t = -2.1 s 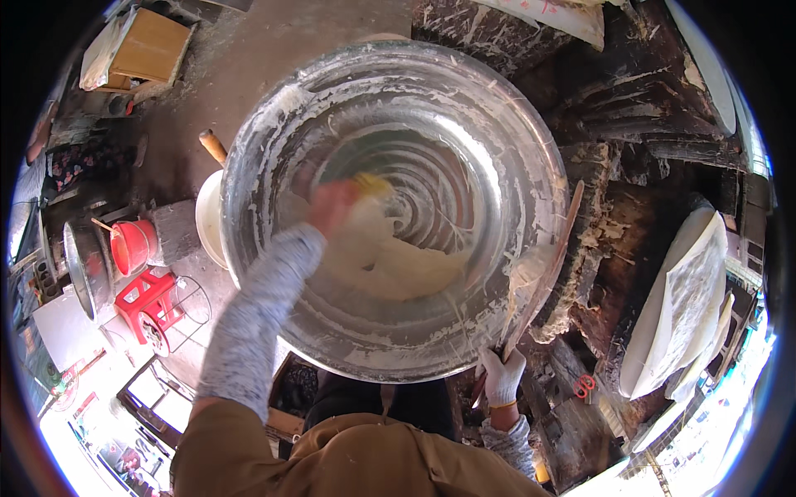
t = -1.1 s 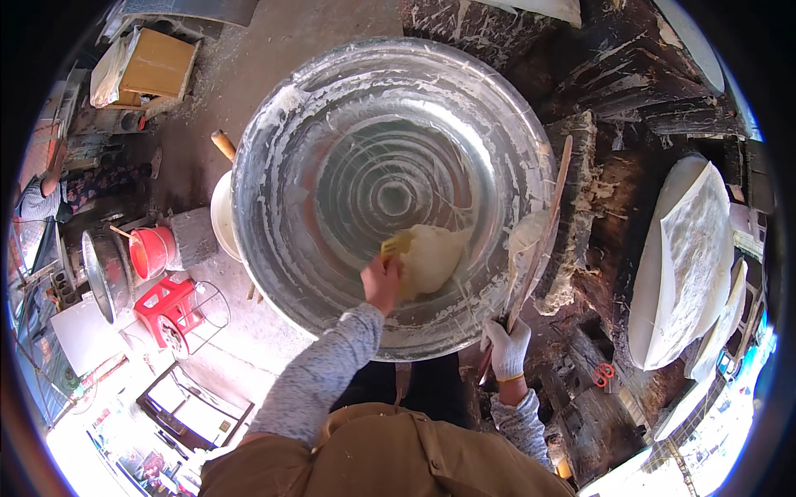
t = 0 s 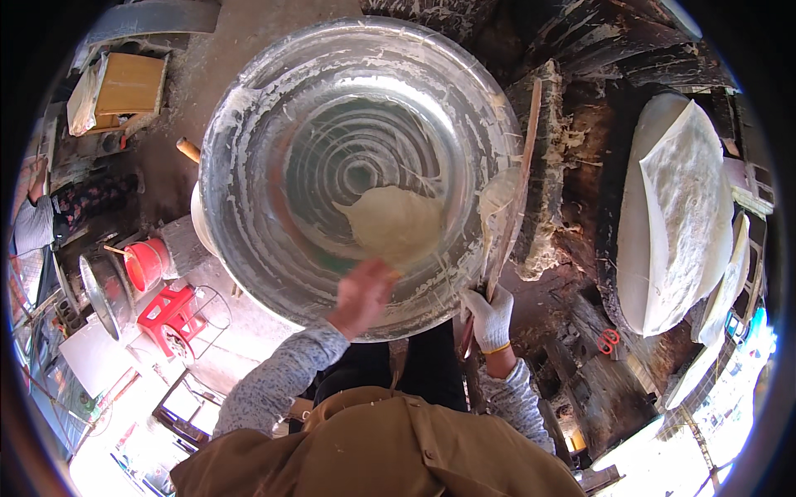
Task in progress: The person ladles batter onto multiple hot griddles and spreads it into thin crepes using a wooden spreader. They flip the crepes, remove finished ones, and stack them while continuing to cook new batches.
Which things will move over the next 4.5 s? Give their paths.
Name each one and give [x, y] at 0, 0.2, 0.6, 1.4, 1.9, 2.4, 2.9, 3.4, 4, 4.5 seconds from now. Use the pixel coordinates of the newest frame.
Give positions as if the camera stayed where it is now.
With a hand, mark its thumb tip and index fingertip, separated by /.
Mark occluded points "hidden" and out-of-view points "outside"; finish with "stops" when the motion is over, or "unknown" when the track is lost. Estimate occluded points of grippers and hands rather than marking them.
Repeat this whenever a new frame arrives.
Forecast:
yellow plastic scraper: [391, 270] [430, 268] [287, 232] [380, 252] hidden hidden hidden hidden hidden hidden
long wooden spreader: [519, 199] [518, 195] [493, 202] [379, 233] [741, 242] [745, 306] [751, 322] [704, 383] [725, 318] [712, 323]
metal ladle with dark handle: [484, 248] [484, 249] [481, 246] [402, 244] [357, 257] [328, 225] hidden hidden hidden hidden
thin round crepe: [728, 283] [728, 283] [728, 283] [728, 283] [728, 283] [728, 283] [737, 311] [711, 377] [717, 383] [716, 390]
thin round crepe: [696, 370] [696, 370] [696, 370] [696, 370] [696, 370] [696, 370] [696, 370] [696, 370] [696, 370] [675, 396]
left hand: [388, 283]/[391, 273] [417, 278]/[417, 271] [271, 239]/[271, 232] [336, 264]/[380, 279] [378, 246]/[384, 272] [355, 198]/[358, 224] [436, 167]/[432, 192] [458, 179]/[453, 201] [441, 194]/[437, 216] [429, 196]/[424, 218]
right hand: [469, 289]/[466, 294] [468, 289]/[465, 295] [471, 282]/[468, 289] [396, 304]/[399, 294] [710, 315]/[705, 310] [719, 319]/[712, 328] [724, 324]/[719, 323] [688, 391]/[683, 397] [713, 341]/[711, 339] [701, 344]/[700, 353]

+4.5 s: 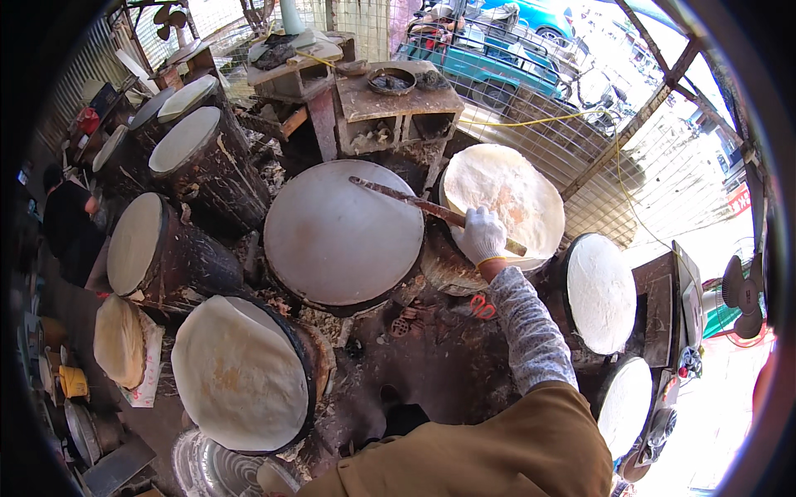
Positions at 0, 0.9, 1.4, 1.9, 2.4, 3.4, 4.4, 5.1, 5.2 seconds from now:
long wooden spreader: [429, 209] [275, 175] [198, 428] [208, 427] outside outside outside [291, 496] [295, 495]
metal ladle with dark handle: hidden outside outside outside [236, 496] hidden outside [266, 490] [271, 489]
thin round crepe: [504, 201] [362, 318] [216, 400] [201, 420] outside outside hidden hidden hidden
thin round crepe: [240, 373] [240, 373] [240, 373] [238, 380] outside outside hidden hidden hidden
left hand: [259, 464]/[266, 473] [269, 496]/outside outside outside [251, 483]/[254, 492] [283, 487]/[279, 495] outside outside [282, 495]/outside
right hand: [455, 226]/[472, 220] [359, 200]/[378, 193] [223, 424]/[226, 414] [230, 428]/[234, 421] outside outside outside outside outside

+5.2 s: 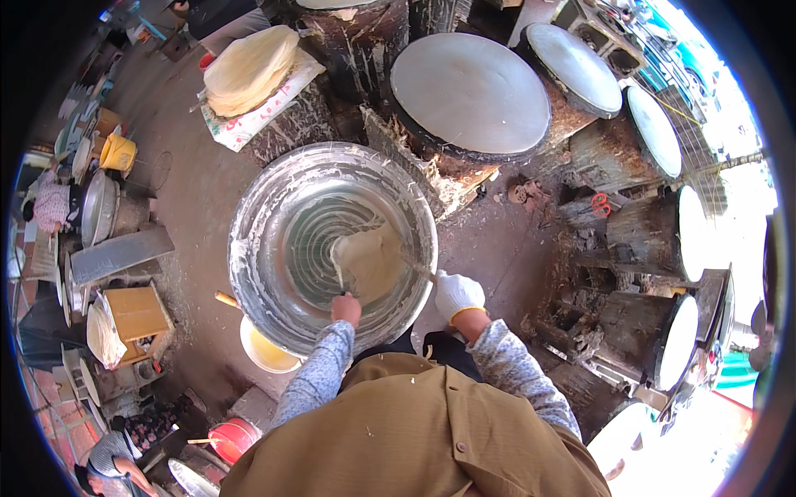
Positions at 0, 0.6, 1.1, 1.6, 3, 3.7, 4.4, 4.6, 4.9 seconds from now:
long wooden spreader: [417, 265] [409, 289] [389, 266] [383, 242] [548, 101] [493, 60] [521, 73] [480, 81] [504, 74]
metal ladle with dark handle: [341, 281] [319, 308] [272, 319] [295, 310] [496, 78] [441, 30] [338, 201] [363, 206] [362, 216]
left hand: [352, 292]/[354, 304] [322, 340]/[341, 355] [288, 346]/[316, 361] [315, 343]/[339, 356] [501, 99]/[496, 114] [446, 63]/[462, 74] [349, 233]/[370, 241] [362, 230]/[380, 234] [368, 242]/[385, 247]
right hand: [442, 284]/[442, 280] [480, 307]/[464, 294] [481, 278]/[456, 262] [483, 266]/[460, 256] [566, 160]/[561, 142] [509, 91]/[499, 87] [545, 109]/[537, 101] [509, 110]/[500, 100] [534, 103]/[525, 97]

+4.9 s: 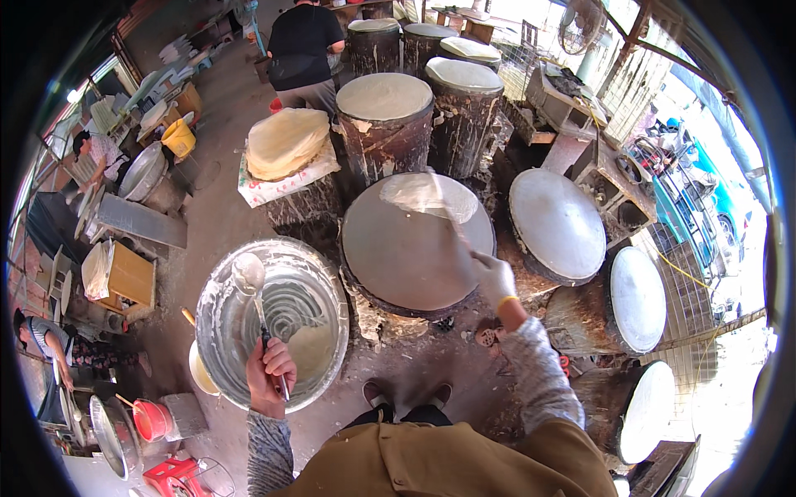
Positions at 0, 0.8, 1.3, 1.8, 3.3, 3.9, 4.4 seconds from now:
long wooden spreader: [455, 226] [447, 213] [426, 239] [433, 264] [391, 309] [451, 302] [475, 280]
metal ladle with dark handle: [261, 317] [278, 342] [289, 349] [297, 360] [261, 356] [272, 357] [290, 345]
left hand: [259, 336]/[267, 345] [277, 362]/[286, 371] [288, 369]/[298, 377] [298, 379]/[307, 389] [258, 372]/[266, 383] [268, 371]/[276, 381] [287, 362]/[295, 371]
right hand: [474, 261]/[472, 252] [474, 235]/[469, 234] [464, 254]/[459, 253] [475, 272]/[469, 273] [392, 340]/[392, 345] [458, 343]/[451, 353] [495, 315]/[494, 333]

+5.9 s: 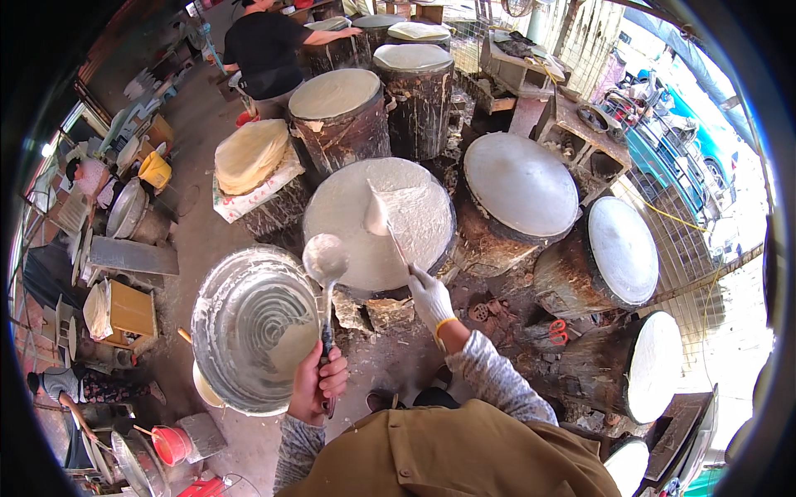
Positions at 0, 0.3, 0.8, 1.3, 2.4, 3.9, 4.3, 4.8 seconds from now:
long wooden spreader: [396, 239] [406, 230] [401, 247] [405, 254] [577, 247] [534, 171] [523, 170] [524, 175]
metal ladle with dark handle: [327, 311] [330, 301] [337, 268] [357, 264] [522, 170] [517, 161] [480, 173] [462, 185]
left hand: [317, 338]/[328, 358] [322, 320]/[332, 338] [335, 277]/[348, 291] [349, 271]/[348, 284] [514, 179]/[516, 199] [501, 178]/[513, 195] [463, 189]/[472, 204] [449, 205]/[459, 220]
right hand: [413, 276]/[413, 262] [428, 259]/[426, 252] [439, 275]/[435, 267] [439, 285]/[422, 287] [572, 295]/[574, 278] [532, 195]/[532, 192] [529, 199]/[529, 195] [543, 203]/[542, 199]

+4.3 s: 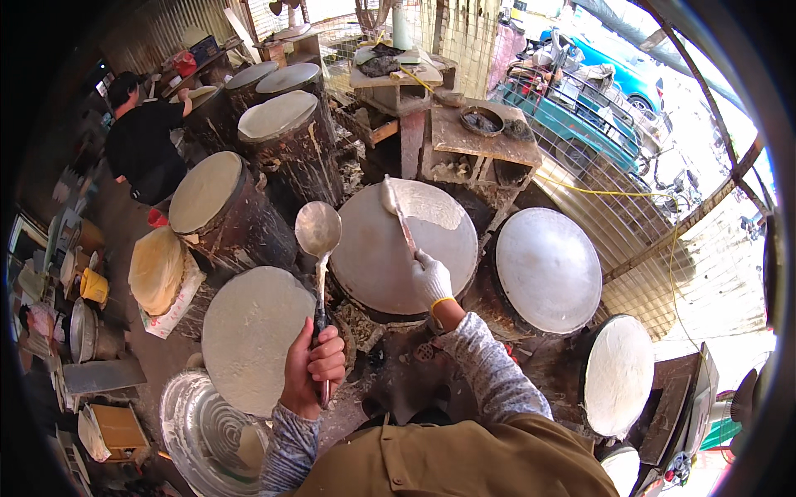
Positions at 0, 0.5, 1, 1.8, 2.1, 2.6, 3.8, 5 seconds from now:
long wooden spreader: [404, 226] [406, 231] [433, 219] [398, 230] [410, 267] [415, 261] [368, 301] [449, 282]
metal ladle with dark handle: [321, 292] [305, 314] [310, 328] [320, 334] [318, 336] [325, 352] [295, 365] [332, 352]
left hand: [309, 317]/[317, 339] [299, 340]/[309, 360] [306, 351]/[316, 369] [316, 357]/[327, 373] [315, 362]/[327, 378] [324, 372]/[338, 387] [288, 387]/[295, 405] [324, 375]/[332, 393]
right hand: [417, 260]/[419, 252] [436, 259]/[436, 251] [454, 240]/[451, 237] [440, 245]/[435, 246] [455, 266]/[449, 268] [452, 260]/[447, 264] [383, 349]/[386, 351] [472, 326]/[469, 342]

